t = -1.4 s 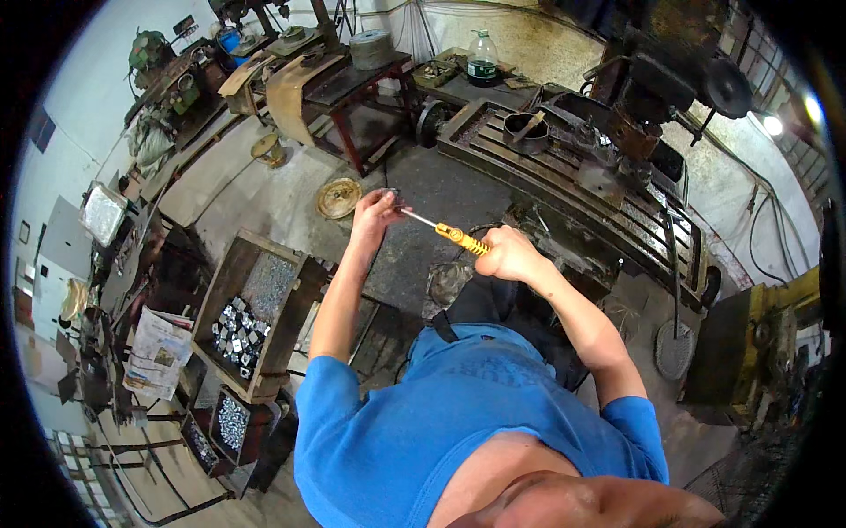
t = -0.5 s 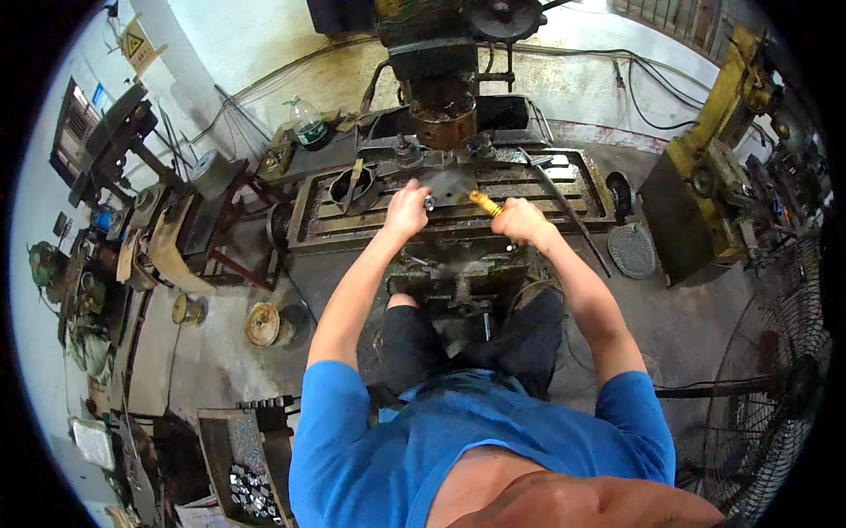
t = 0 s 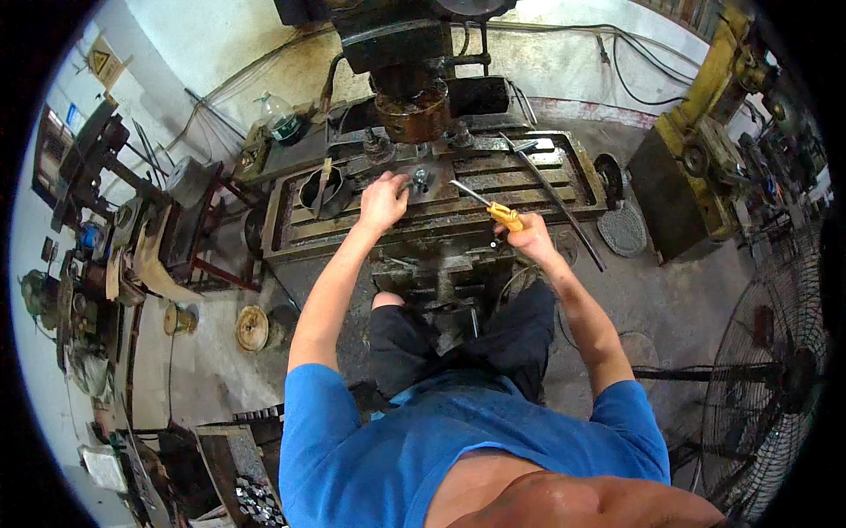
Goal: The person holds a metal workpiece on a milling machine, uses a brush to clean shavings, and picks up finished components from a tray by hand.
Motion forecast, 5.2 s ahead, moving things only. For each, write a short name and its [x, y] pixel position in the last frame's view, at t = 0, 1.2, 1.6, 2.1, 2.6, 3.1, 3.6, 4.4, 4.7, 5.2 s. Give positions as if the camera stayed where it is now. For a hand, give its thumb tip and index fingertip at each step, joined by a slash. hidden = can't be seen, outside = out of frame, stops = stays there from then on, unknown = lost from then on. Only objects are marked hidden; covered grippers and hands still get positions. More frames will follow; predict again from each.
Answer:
yellow air blow gun: [502, 215] [503, 237] stops
long machine feed lever with pale grip: hidden outside [620, 44] [616, 59] [612, 68] [603, 76] [594, 72] [638, 36] [638, 30] [639, 14]
small square metal block: [420, 180] [425, 158] [425, 160] [426, 159] hidden hidden hidden hidden hidden hidden
left hand: [406, 191]/[408, 177] [425, 167]/[414, 159] [427, 165]/[413, 166] [431, 165]/[411, 169] [396, 182]/[391, 170] [340, 228]/[338, 218] [306, 240]/[306, 231] [252, 485]/[245, 487] [250, 478]/[248, 477] [267, 482]/[257, 475]

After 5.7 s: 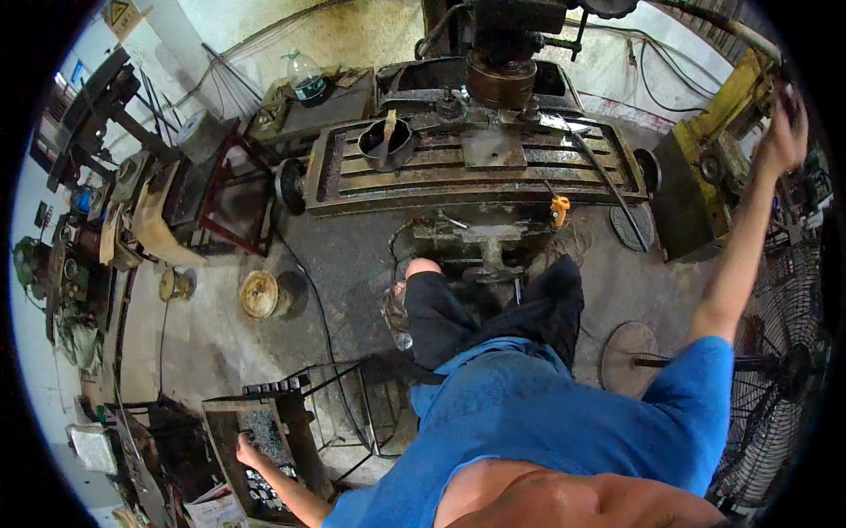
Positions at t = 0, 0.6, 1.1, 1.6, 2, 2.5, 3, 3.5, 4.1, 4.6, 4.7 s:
yellow air blow gun: [560, 209] [559, 206] [591, 184] [520, 137] [411, 324] [421, 326] [543, 161] [576, 148] [563, 209] stops
small square metal block: hidden [223, 355] [305, 332] [308, 361] [352, 323] [353, 318] [380, 262] [463, 166] [485, 138] [488, 125] [489, 124]
left hand: [239, 434]/[243, 435] [210, 355]/[216, 342] [293, 331]/[298, 327] [317, 358]/[307, 352] [358, 326]/[347, 312] [340, 311]/[348, 309] [372, 256]/[371, 258] [469, 173]/[455, 165] [484, 146]/[483, 136] [487, 133]/[477, 124] [489, 132]/[478, 123]

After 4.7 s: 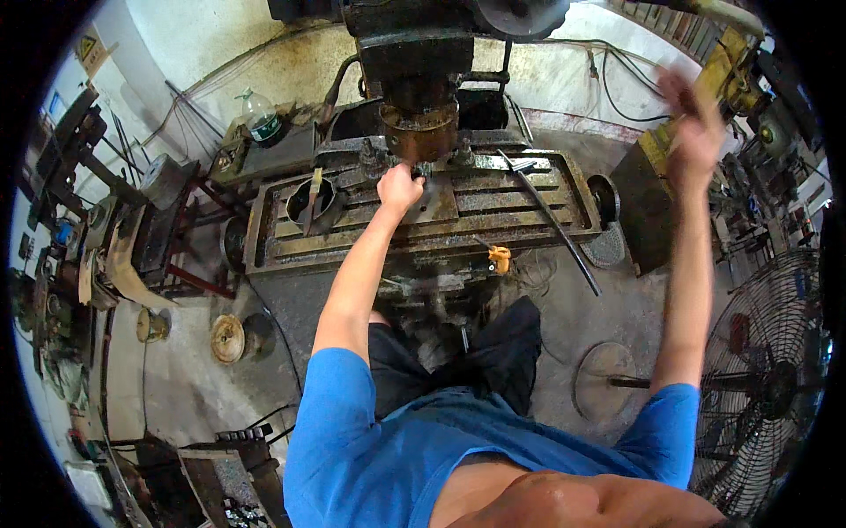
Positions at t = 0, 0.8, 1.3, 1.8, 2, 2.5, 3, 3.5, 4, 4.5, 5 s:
flat wooden-handled brush: [312, 198] [312, 198] [312, 198] [312, 198] [315, 195] [305, 207] [278, 233] [324, 216] [404, 180] [373, 193] [343, 199]
long machine feed lever with pale grip: [703, 5] [655, 79] [633, 95] [636, 92] [635, 86] [638, 83] [639, 83] [637, 91] [634, 90] [623, 98] [619, 112]
left hand: [421, 179]/[410, 170] [423, 177]/[404, 178] [425, 179]/[406, 181] [376, 192]/[363, 172] [321, 218]/[305, 197] [295, 220]/[297, 214] [262, 244]/[262, 233] [298, 233]/[303, 233] [393, 183]/[391, 180] [357, 207]/[357, 204] [324, 214]/[329, 211]
right hand: [680, 109]/[681, 73] [726, 159]/[721, 151] [691, 183]/[693, 184] [692, 191]/[696, 181] [693, 184]/[697, 173] [696, 173]/[699, 163] [698, 173]/[700, 162] [692, 184]/[696, 174] [687, 191]/[691, 182] [674, 197]/[676, 196] [658, 209]/[661, 207]

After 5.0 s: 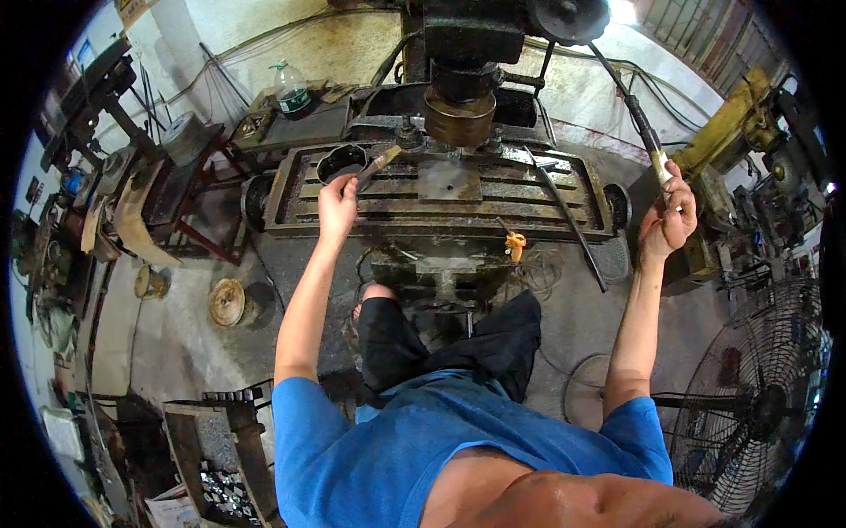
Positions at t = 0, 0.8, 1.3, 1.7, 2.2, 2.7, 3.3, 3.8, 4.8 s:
yellow air blow gun: [516, 244] [516, 244] [516, 244] [516, 244] [516, 244] [528, 244] [466, 169] [506, 221] [329, 310]
flat wooden-handled brush: [374, 168] [437, 168] [449, 166] [440, 160] [342, 153] [342, 167] stops
long machine feed lever with pale grip: [640, 121] [646, 111] [669, 96] [688, 62] [697, 54] [697, 54] hidden hidden hidden
small square metal block: hidden hidden hidden hidden hidden hidden hidden [210, 478] [255, 284]
left hand: [355, 179]/[358, 178] [417, 187]/[416, 178] [432, 182]/[430, 171] [426, 173]/[424, 163] [335, 173]/[331, 162] [281, 230]/[269, 216] [181, 435]/[177, 431] [215, 478]/[204, 478] [245, 284]/[253, 280]
right hand: [668, 208]/[670, 207] [691, 182]/[684, 187] [723, 162]/[721, 161] [756, 93]/[742, 89] [561, 264]/[557, 248] [517, 265]/[516, 253] [474, 183]/[487, 177] [531, 238]/[538, 234] [369, 318]/[372, 307]

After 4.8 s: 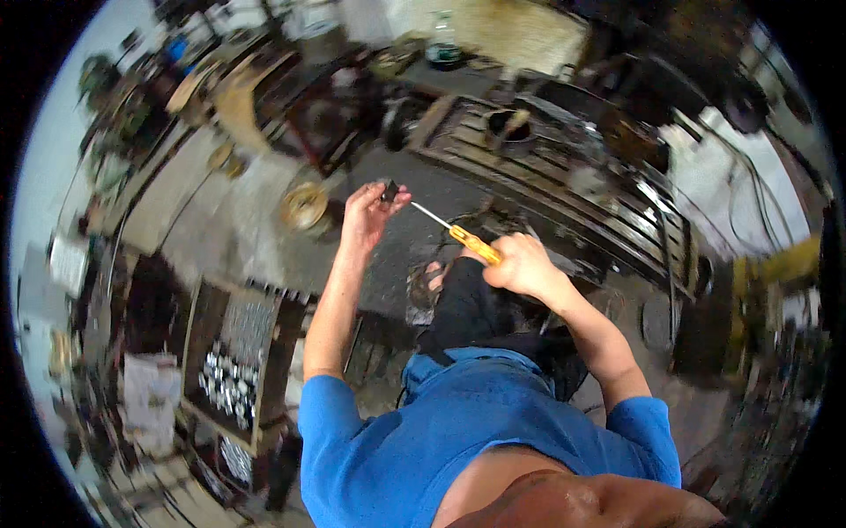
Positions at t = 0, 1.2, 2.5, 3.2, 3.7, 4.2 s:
yellow air blow gun: [473, 244] [621, 259] [620, 268] stops
long machine feed lever with pale grip: hidden hidden [785, 211] [770, 204] [773, 233] [762, 206]
small square metal block: [389, 191] [595, 175] [590, 165] [592, 163] hidden hidden
left hand: [379, 186]/[387, 186] [592, 180]/[592, 172] [591, 172]/[578, 165] [592, 170]/[581, 161] [407, 204]/[402, 188] [222, 364]/[213, 363]
right hand: [496, 270]/[499, 261] [617, 275]/[617, 270] [803, 281]/[800, 275] [779, 287]/[782, 287] [775, 280]/[777, 261] [765, 278]/[771, 263]

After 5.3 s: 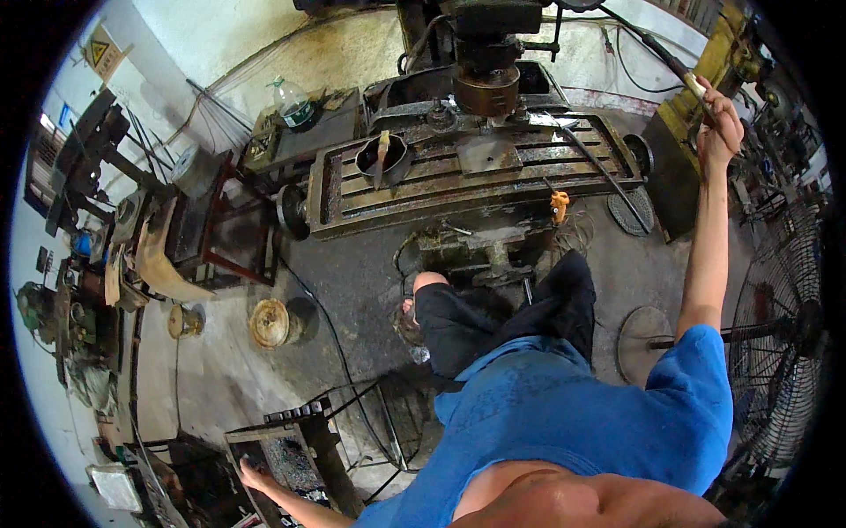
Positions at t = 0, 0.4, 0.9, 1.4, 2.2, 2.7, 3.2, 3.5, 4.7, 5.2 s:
yellow air blow gun: [560, 203] [560, 203] [560, 203] [547, 202] [508, 171] [410, 329] [427, 313] [525, 172] [555, 205] [555, 205]
long machine feed lever with pale grip: [664, 54] [669, 38] hidden hidden hidden hidden hidden outside outside outside
small square metal block: [247, 462] [219, 366] [247, 333] [258, 344] [276, 364] [340, 334] [339, 311] [410, 227] [478, 130] [471, 130]
left hand: [241, 460]/[248, 462] [208, 367]/[213, 365] [234, 335]/[239, 330] [249, 335]/[245, 331] [260, 358]/[270, 349] [323, 331]/[332, 332] [340, 299]/[340, 304] [405, 216]/[404, 222] [480, 140]/[474, 133] [477, 137]/[461, 134]
right hand: [717, 107]/[712, 105] [731, 76]/[720, 71] [684, 140]/[677, 125] [548, 220]/[546, 212] [527, 192]/[529, 187] [447, 329]/[444, 314] [472, 317]/[466, 302] [543, 200]/[548, 194] [595, 210]/[588, 200] unknown

